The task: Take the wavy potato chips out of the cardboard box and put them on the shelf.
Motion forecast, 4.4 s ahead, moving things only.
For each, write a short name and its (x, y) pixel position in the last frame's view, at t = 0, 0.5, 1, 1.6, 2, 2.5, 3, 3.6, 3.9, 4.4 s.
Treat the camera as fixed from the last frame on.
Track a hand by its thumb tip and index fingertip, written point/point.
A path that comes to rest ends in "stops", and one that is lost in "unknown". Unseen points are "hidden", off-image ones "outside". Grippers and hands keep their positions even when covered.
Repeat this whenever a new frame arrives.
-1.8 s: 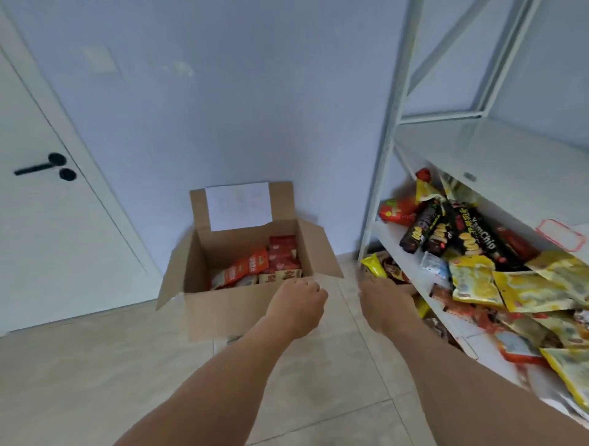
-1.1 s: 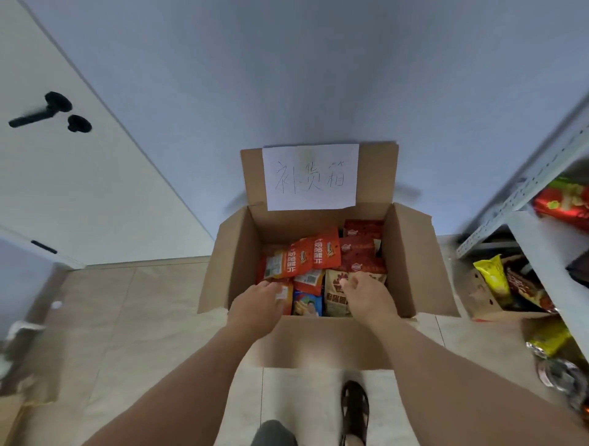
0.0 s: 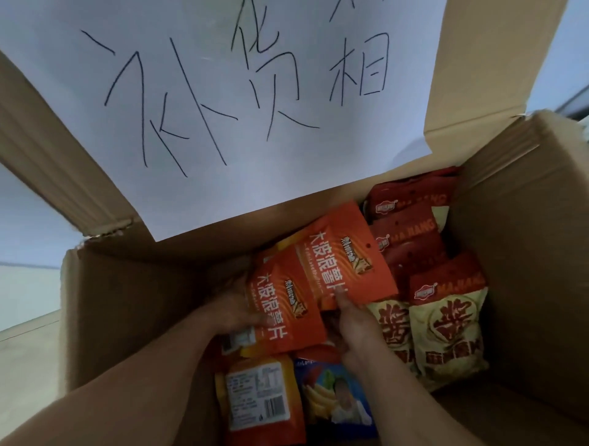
orange wavy potato chip bag: (269, 313) (281, 357) outside hidden hidden hidden hidden hidden hidden hidden
orange wavy potato chip bag: (339, 259) (362, 265) (487, 290) hidden hidden hidden hidden hidden hidden hidden
left hand: (283, 326)/(257, 273) (283, 360)/(280, 335) outside/(312, 436) unknown
right hand: (337, 283)/(328, 293) (354, 295)/(353, 295) (509, 349)/(487, 326) unknown

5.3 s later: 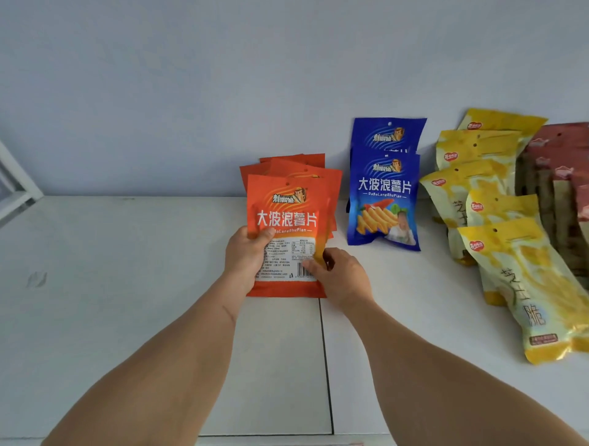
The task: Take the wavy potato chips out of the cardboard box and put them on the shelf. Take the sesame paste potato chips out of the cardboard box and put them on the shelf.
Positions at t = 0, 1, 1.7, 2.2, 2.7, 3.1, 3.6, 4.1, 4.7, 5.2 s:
left hand: (273, 226)/(269, 231) outside unknown
right hand: (302, 257)/(317, 258) outside unknown

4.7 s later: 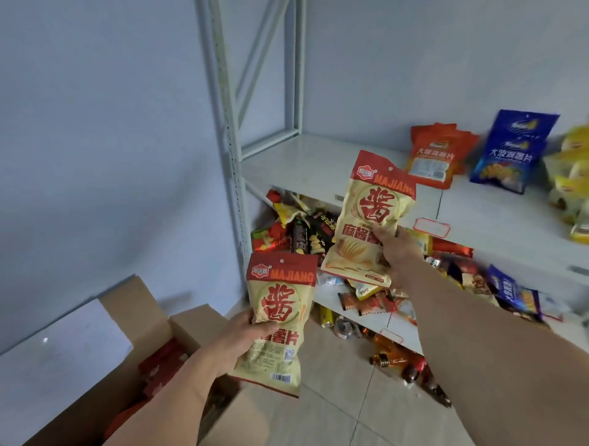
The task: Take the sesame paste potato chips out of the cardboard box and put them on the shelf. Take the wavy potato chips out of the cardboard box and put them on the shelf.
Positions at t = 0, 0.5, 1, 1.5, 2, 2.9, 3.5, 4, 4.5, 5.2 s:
cream and red sesame paste chip bag: (275, 322) (329, 230) (340, 161) (351, 146) (349, 143) (374, 142) (383, 142) stops
cream and red sesame paste chip bag: (370, 219) (398, 158) (393, 129) (389, 127) (388, 136) (396, 118) stops
left hand: (280, 331)/(277, 321) (335, 232)/(331, 230) (343, 161)/(340, 162) (353, 144)/(352, 145) (352, 141)/(351, 144) (377, 141)/(375, 140) (385, 140)/(381, 141) (354, 152)/(349, 152) (289, 222)/(286, 221) (122, 427)/(117, 425)
right hand: (372, 220)/(374, 226) (399, 160)/(400, 164) (393, 129)/(394, 134) (388, 128)/(389, 131) (388, 136)/(391, 141) (383, 152)/(386, 157) (381, 160)/(386, 162) (382, 160)/(385, 160) (324, 200)/(316, 197) (183, 356)/(185, 358)

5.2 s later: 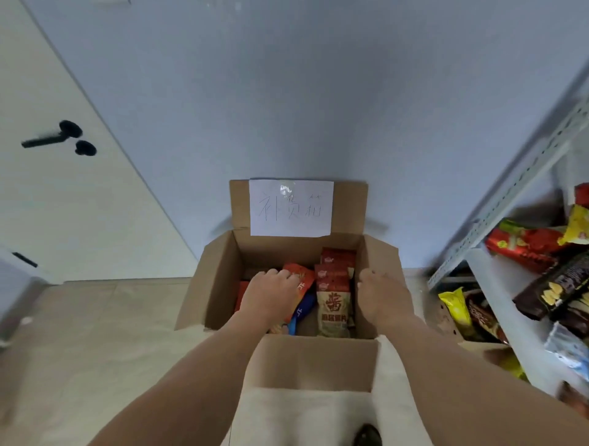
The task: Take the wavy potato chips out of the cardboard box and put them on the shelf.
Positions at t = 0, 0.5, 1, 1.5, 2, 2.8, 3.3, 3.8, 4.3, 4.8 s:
orange wavy potato chip bag: (243, 296) (243, 296) (253, 313) (257, 314) (261, 303) (292, 330) outside hidden hidden outside
orange wavy potato chip bag: (299, 279) (299, 279) (289, 288) (286, 288) (301, 284) (361, 316) outside hidden hidden hidden
left hand: (297, 285)/(296, 279) (278, 286)/(272, 283) (259, 317)/(247, 318) (259, 319)/(255, 316) (263, 310)/(262, 305) (295, 337)/(297, 328) outside outside outside outside
right hand: (361, 281)/(361, 282) (314, 277)/(318, 280) (286, 294)/(296, 299) (280, 293)/(289, 296) (296, 292)/(296, 292) (366, 315)/(361, 311) outside unknown

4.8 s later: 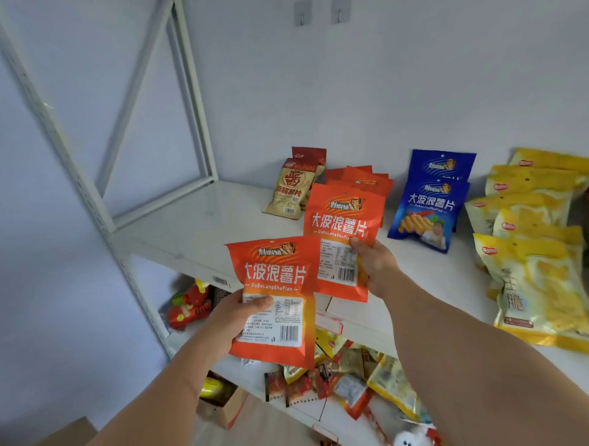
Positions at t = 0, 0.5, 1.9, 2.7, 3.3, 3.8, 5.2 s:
orange wavy potato chip bag: (275, 303) (290, 249) (332, 221) (320, 224) stops
orange wavy potato chip bag: (341, 241) (341, 227) (351, 224) stops
left hand: (279, 301)/(274, 294) (292, 252)/(286, 252) (332, 224)/(324, 225) (224, 313)/(218, 309) outside outside outside
right hand: (350, 238)/(347, 239) (347, 224)/(346, 227) (338, 256)/(350, 260) (279, 304)/(280, 296) outside outside outside

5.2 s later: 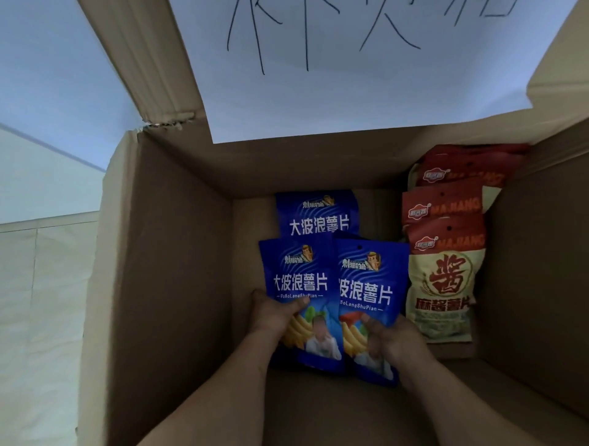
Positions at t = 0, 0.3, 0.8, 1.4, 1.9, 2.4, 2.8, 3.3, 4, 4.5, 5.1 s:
blue wavy potato chip bag: (302, 302) (311, 309) (325, 335) hidden hidden hidden hidden hidden hidden hidden hidden
blue wavy potato chip bag: (368, 305) (371, 308) (435, 306) hidden hidden hidden hidden hidden hidden hidden hidden
left hand: (308, 299)/(274, 293) (314, 312)/(285, 304) (323, 351)/(309, 325) unknown
right hand: (363, 312)/(369, 310) (362, 312)/(368, 315) (429, 332)/(429, 334) unknown

